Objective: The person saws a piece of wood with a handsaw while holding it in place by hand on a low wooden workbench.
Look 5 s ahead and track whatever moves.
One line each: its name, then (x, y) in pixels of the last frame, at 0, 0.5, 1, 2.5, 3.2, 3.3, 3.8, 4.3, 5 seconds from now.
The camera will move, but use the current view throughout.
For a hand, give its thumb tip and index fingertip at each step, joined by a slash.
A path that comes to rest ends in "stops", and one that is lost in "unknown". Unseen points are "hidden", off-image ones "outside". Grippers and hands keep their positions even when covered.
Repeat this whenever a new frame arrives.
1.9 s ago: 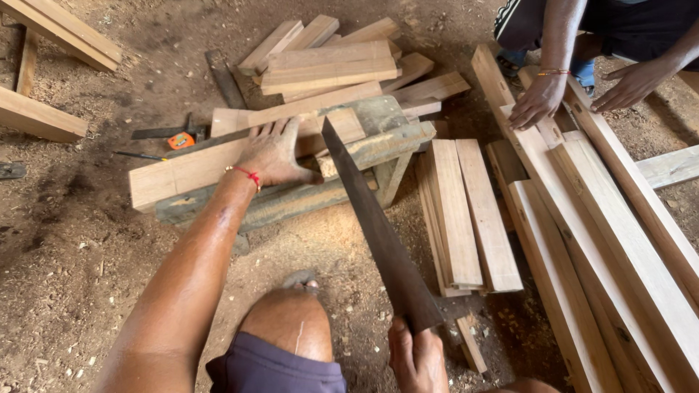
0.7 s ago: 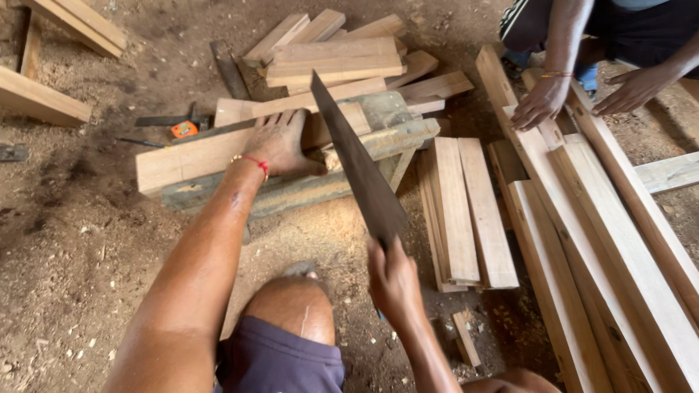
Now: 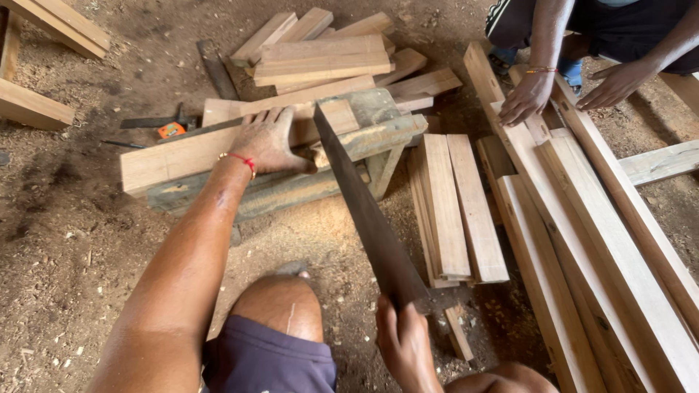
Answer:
handsaw with dark blade: (378, 235) (426, 246) (420, 244) (428, 243) (364, 180) (362, 180) (362, 179) (357, 179) (351, 157)
pale wooden plank with pencil marks: (238, 146) (240, 136) (239, 130) (242, 152) (237, 151) (236, 152) stops
left hand: (317, 176)/(291, 110) (310, 128)/(291, 90) (311, 130)/(294, 96) (318, 150)/(314, 113) (322, 181)/(307, 112) stops
right hand: (389, 300)/(379, 310) (428, 320)/(416, 325) (422, 310)/(405, 305) (430, 308)/(412, 302) (383, 256)/(376, 258) (381, 254)/(373, 254) (383, 253)/(378, 247) (377, 253)/(371, 259) (367, 230)/(367, 228)

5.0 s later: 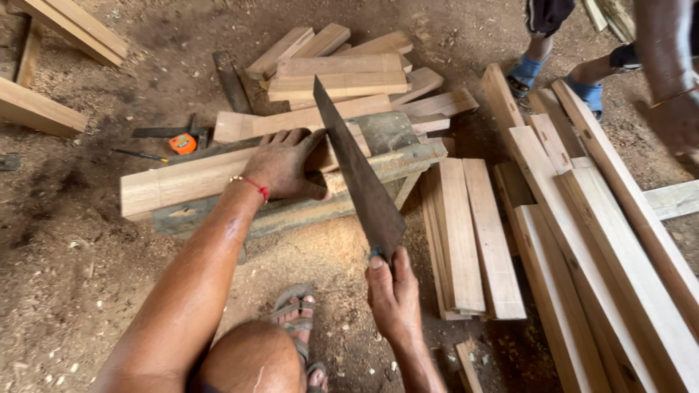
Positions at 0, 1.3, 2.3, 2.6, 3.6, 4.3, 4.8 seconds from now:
handsaw with dark blade: (364, 183) (389, 234) (352, 164) (374, 213) (387, 240) (383, 232) (388, 253)
left hand: (329, 204)/(321, 130) (327, 204)/(306, 128) (324, 204)/(304, 133) stops
right hand: (377, 261)/(377, 257) (405, 320)/(401, 305) (365, 235)/(366, 230) (388, 299)/(381, 290) (403, 329)/(398, 316) (396, 319)/(391, 316) (399, 336)/(388, 333)

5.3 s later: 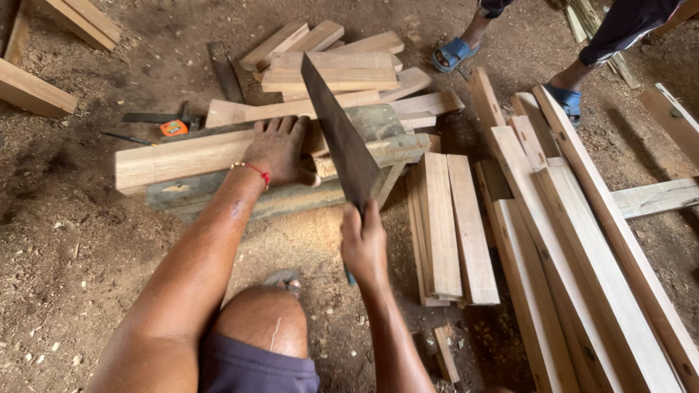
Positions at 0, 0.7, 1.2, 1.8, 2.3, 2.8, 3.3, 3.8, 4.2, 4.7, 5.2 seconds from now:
handsaw with dark blade: (347, 147) (340, 143) (351, 168) (355, 182) (385, 255) (379, 240) (347, 159) (342, 145) (385, 252) (378, 238) (356, 174)
right hand: (351, 211)/(353, 207) (346, 206)/(350, 200) (358, 240)/(362, 235) (361, 259)/(374, 244) (404, 338)/(387, 333) (390, 332)/(379, 323) (355, 237)/(365, 223) (346, 211)/(355, 200) (392, 336)/(392, 328) (385, 321)/(378, 325) (365, 251)/(384, 241)

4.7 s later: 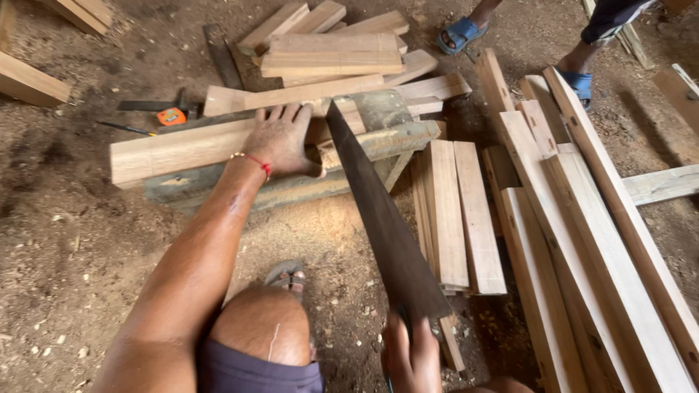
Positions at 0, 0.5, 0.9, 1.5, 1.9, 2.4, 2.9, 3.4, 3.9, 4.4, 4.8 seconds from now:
handsaw with dark blade: (388, 229) (365, 164) (357, 152) (362, 177) (393, 238) (372, 194) (353, 145) (401, 257) (423, 242) stops
left hand: (326, 181)/(306, 106) (323, 174)/(306, 102) (324, 178)/(304, 103) (323, 178)/(303, 104) (327, 179)/(310, 104) (325, 179)/(307, 103) (325, 177)/(309, 103) (327, 176)/(309, 100) (325, 141)/(305, 103) (323, 143)/(314, 104) (319, 143)/(314, 113)
right hand: (396, 314)/(388, 317) (374, 243)/(394, 232) (365, 228)/(371, 221) (371, 252)/(384, 239) (401, 327)/(394, 318) (377, 272)/(373, 283) (363, 218)/(375, 210) (409, 346)/(406, 338) (419, 321)/(406, 327) (421, 318)/(409, 321) (422, 314)/(408, 310)

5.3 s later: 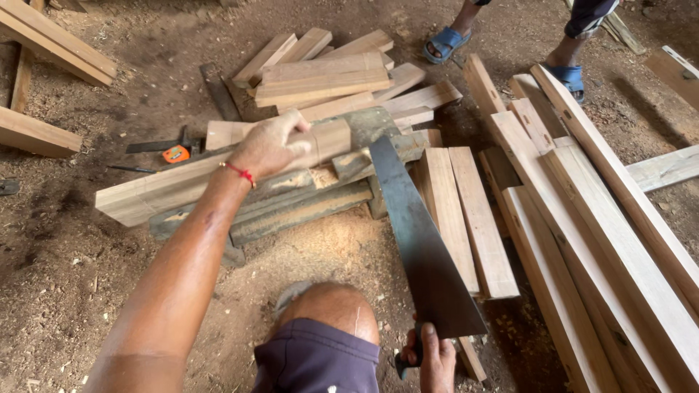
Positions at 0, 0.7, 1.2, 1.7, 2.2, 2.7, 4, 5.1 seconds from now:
handsaw with dark blade: (424, 251) (388, 248) (374, 240) (374, 241) (346, 174) (349, 183) (418, 271) (420, 248)
pale wooden plank with pencil marks: (226, 171) (238, 169) (238, 170) (235, 171) (239, 167) (240, 169) (242, 169) (232, 179)
left hand: (304, 143)/(303, 136) (319, 196)/(296, 125) (321, 197)/(295, 126) (318, 196)/(292, 128) (314, 193)/(295, 127) (315, 195)/(291, 126) (322, 177)/(298, 126) (316, 166)/(302, 146)
right hand: (429, 324)/(416, 318) (406, 330)/(396, 329) (388, 313)/(384, 306) (397, 321)/(381, 331) (363, 240)/(363, 240) (368, 247)/(364, 244) (440, 354)/(448, 332) (423, 319)/(408, 317)

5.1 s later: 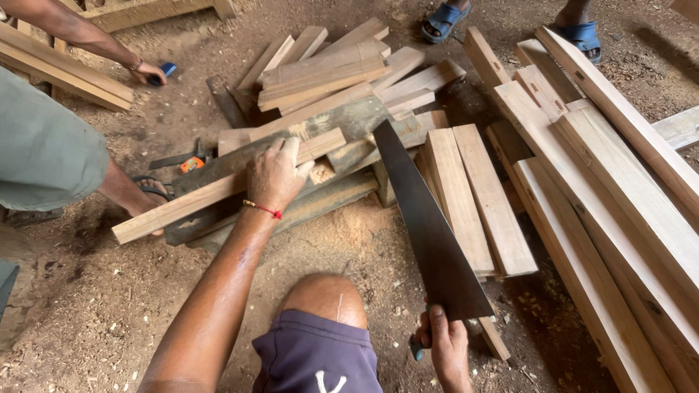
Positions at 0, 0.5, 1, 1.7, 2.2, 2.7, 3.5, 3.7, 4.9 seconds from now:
handsaw with dark blade: (429, 235) (431, 234) (433, 235) (388, 233) (377, 238) (338, 174) (367, 218) (382, 250) (590, 250)
pale wooden plank with pencil marks: (232, 186) (221, 165) (227, 175) (235, 173) (236, 173) (235, 175) (238, 175) (234, 176) (364, 75)
left hand: (313, 164)/(297, 146) (292, 140)/(280, 114) (292, 147)/(278, 120) (313, 191)/(283, 125) (314, 188)/(286, 123) (313, 188)/(283, 124) (311, 187)/(285, 128) (309, 187)/(284, 127) (431, 149)/(448, 108)
right hand: (438, 306)/(424, 305) (439, 307)/(427, 306) (441, 306)/(428, 304) (413, 313)/(404, 331) (398, 312)/(395, 317) (362, 238)/(364, 226) (392, 288)/(386, 294) (415, 335)/(408, 337) (564, 303)/(561, 312)

